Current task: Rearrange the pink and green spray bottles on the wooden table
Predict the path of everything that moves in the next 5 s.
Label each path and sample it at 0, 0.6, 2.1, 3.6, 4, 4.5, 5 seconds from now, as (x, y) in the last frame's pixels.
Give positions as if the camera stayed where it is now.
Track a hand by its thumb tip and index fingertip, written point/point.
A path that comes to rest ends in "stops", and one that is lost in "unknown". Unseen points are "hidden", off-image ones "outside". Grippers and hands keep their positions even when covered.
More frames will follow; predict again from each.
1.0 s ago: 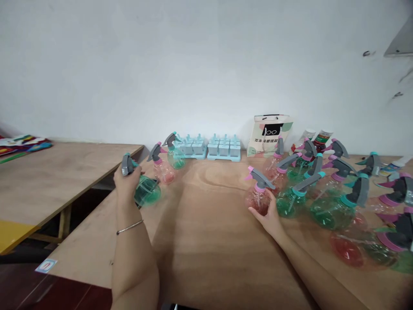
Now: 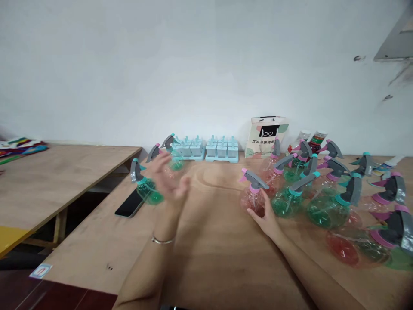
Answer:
pink spray bottle: (253, 196) (235, 199) (226, 215) (187, 213) (135, 219) (135, 209) (135, 209)
green spray bottle: (290, 199) (290, 199) (252, 200) (251, 200) (250, 201) (251, 200) (246, 202)
right hand: (249, 208)/(260, 189) (277, 216)/(299, 215) (251, 213)/(259, 195) (252, 213)/(259, 195) (251, 213)/(258, 196) (251, 213)/(258, 196) (250, 216)/(251, 195)

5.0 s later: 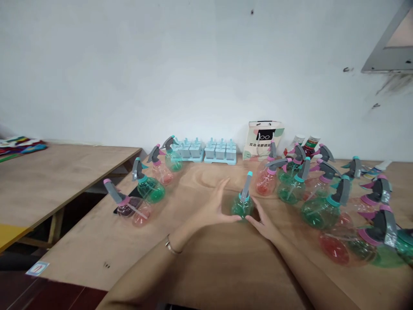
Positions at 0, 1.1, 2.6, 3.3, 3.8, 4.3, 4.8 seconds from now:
green spray bottle: (243, 203) hidden (228, 204) (212, 186) (205, 179) (194, 167) (188, 158)
pink spray bottle: (267, 179) (264, 184) (253, 195) stops
right hand: (246, 216)/(248, 196) (253, 190)/(270, 179) (246, 205)/(256, 188) stops

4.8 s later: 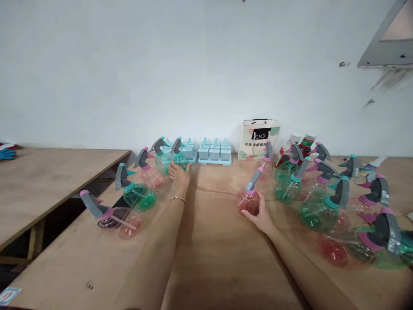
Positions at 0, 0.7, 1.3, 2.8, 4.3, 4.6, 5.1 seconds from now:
pink spray bottle: (248, 198) (246, 200) (229, 219) hidden (230, 232) (228, 232) (183, 185)
green spray bottle: (290, 187) (290, 187) (290, 187) (259, 201) stops
left hand: (190, 162)/(171, 161) (219, 182)/(209, 163) (239, 219)/(245, 189) unknown
right hand: (243, 210)/(253, 190) (241, 212)/(249, 189) (253, 181)/(272, 170) (252, 206)/(265, 192) stops

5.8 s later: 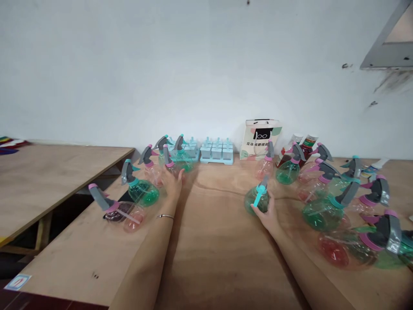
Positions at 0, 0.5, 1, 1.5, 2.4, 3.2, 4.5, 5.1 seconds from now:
green spray bottle: (257, 198) (251, 199) (237, 211) (231, 220) (228, 236) (235, 223) (169, 188) (166, 186)
pink spray bottle: (266, 164) (266, 164) (266, 164) (267, 168) (265, 190) (265, 190) (263, 190) (258, 192)
left hand: (184, 168)/(165, 164) (211, 184)/(207, 173) (247, 211)/(240, 180) (242, 221)/(253, 196) (235, 214)/(244, 202) (242, 203)/(244, 195) (173, 173)/(154, 164) (208, 187)/(191, 173)
right hand: (252, 203)/(264, 189) (250, 205)/(259, 188) (247, 206)/(245, 197) (260, 179)/(274, 172) (255, 201)/(273, 187) (255, 201)/(272, 187) (255, 201)/(268, 187) (251, 205)/(262, 187)

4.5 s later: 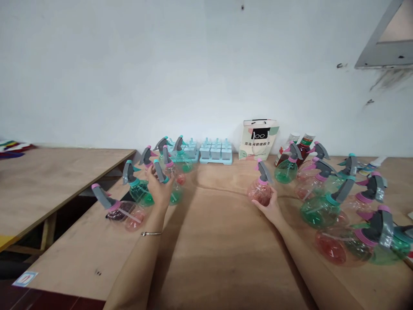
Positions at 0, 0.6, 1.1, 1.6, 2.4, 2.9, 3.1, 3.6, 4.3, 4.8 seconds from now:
pink spray bottle: (261, 189) (256, 191) (241, 202) (237, 200) (227, 208) (230, 213) (230, 215) (232, 209) (226, 210) (170, 210)
green spray bottle: (323, 206) (323, 206) (323, 206) (327, 204) (265, 197) stops
left hand: (173, 173)/(154, 164) (207, 186)/(189, 172) unknown
right hand: (253, 200)/(266, 186) (250, 204)/(260, 186) (242, 220)/(243, 195) (309, 198)/(347, 196) (262, 201)/(271, 189) (261, 204)/(269, 191) stops

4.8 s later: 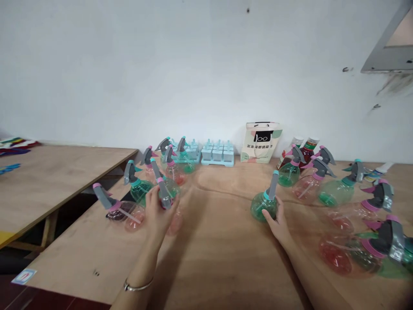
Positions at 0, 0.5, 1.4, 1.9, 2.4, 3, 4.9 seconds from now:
pink spray bottle: (170, 212) (154, 208) stops
green spray bottle: (265, 202) (264, 202) (250, 216) (244, 218) (232, 219) (229, 217) hidden
pink spray bottle: (352, 251) (352, 251) (352, 251) (352, 251) (278, 214) (260, 201) (259, 200)
left hand: (178, 193)/(167, 184) (159, 191)/(128, 186) (262, 207)/(249, 185) (254, 205)/(249, 187) (243, 189)/(245, 185) (231, 187)/(235, 183) unknown
right hand: (263, 208)/(271, 195) (262, 208)/(271, 195) (250, 221)/(249, 202) unknown

